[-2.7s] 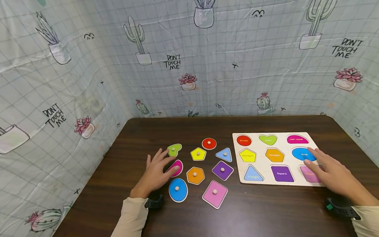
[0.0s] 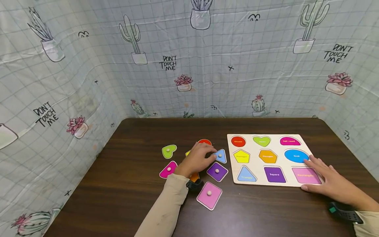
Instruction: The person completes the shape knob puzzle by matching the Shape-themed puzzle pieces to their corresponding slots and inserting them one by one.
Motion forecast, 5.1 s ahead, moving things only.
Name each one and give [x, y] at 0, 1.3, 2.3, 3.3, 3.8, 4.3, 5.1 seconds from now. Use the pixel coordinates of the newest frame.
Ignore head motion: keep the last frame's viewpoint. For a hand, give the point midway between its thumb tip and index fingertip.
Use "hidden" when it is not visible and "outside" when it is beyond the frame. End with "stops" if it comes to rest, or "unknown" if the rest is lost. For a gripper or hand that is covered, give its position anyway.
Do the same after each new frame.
light blue triangle puzzle piece: [220, 157] [221, 157] [218, 152] [219, 150] [224, 152] [231, 157] [237, 163]
left hand: [217, 153] [223, 154] [221, 150] [221, 149] [226, 150] [232, 155] [239, 160]

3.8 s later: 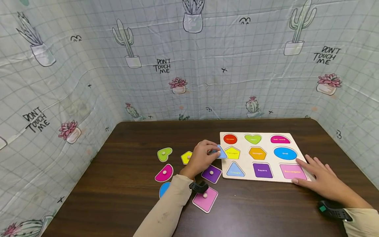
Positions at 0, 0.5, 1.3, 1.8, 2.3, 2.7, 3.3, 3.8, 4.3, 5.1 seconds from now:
light blue triangle puzzle piece: [219, 153] [225, 158] [232, 163] [232, 165] [234, 167] stops
left hand: [221, 151] [227, 156] [234, 161] [235, 162] [237, 163] [238, 165] stops

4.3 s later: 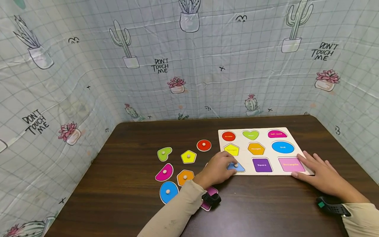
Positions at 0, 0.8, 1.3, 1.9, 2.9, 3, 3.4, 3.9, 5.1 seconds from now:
left hand: [237, 166] [236, 166] [228, 158] [213, 159] [213, 168] [213, 169] [213, 169] [214, 170] [213, 165]

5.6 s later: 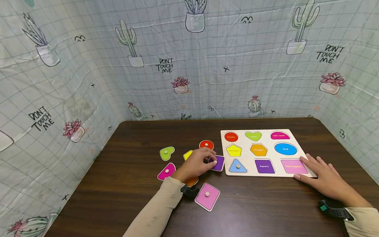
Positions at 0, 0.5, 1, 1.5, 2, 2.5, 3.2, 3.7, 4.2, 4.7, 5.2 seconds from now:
purple square puzzle piece: [216, 163] [216, 158] [218, 156] [221, 156] [227, 155] [232, 157] [242, 158] [246, 157] [252, 158] [258, 160] [266, 161]
left hand: [217, 162] [217, 158] [220, 155] [223, 154] [229, 154] [233, 156] [242, 157] [246, 156] [252, 157] [258, 159] [265, 160]

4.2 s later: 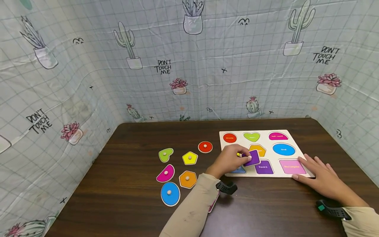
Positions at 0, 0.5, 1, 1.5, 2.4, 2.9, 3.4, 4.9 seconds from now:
purple square puzzle piece: [251, 159] [257, 160] [264, 162] [265, 163] [266, 165] [266, 165] stops
left hand: [251, 157] [257, 159] [264, 161] [265, 162] [267, 164] [266, 164] [265, 164] [261, 158]

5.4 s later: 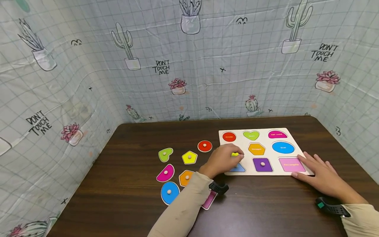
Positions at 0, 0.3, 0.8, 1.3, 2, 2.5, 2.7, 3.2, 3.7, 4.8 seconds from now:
pink rectangle puzzle piece: [209, 199] [209, 199] [209, 199] [209, 199] [209, 199] [206, 198] [207, 197] [208, 198] [209, 193] [218, 169]
left hand: [243, 154] [234, 157] [220, 167] [213, 179] [210, 192] [208, 193] [209, 191] [210, 190] [211, 187] [218, 166]

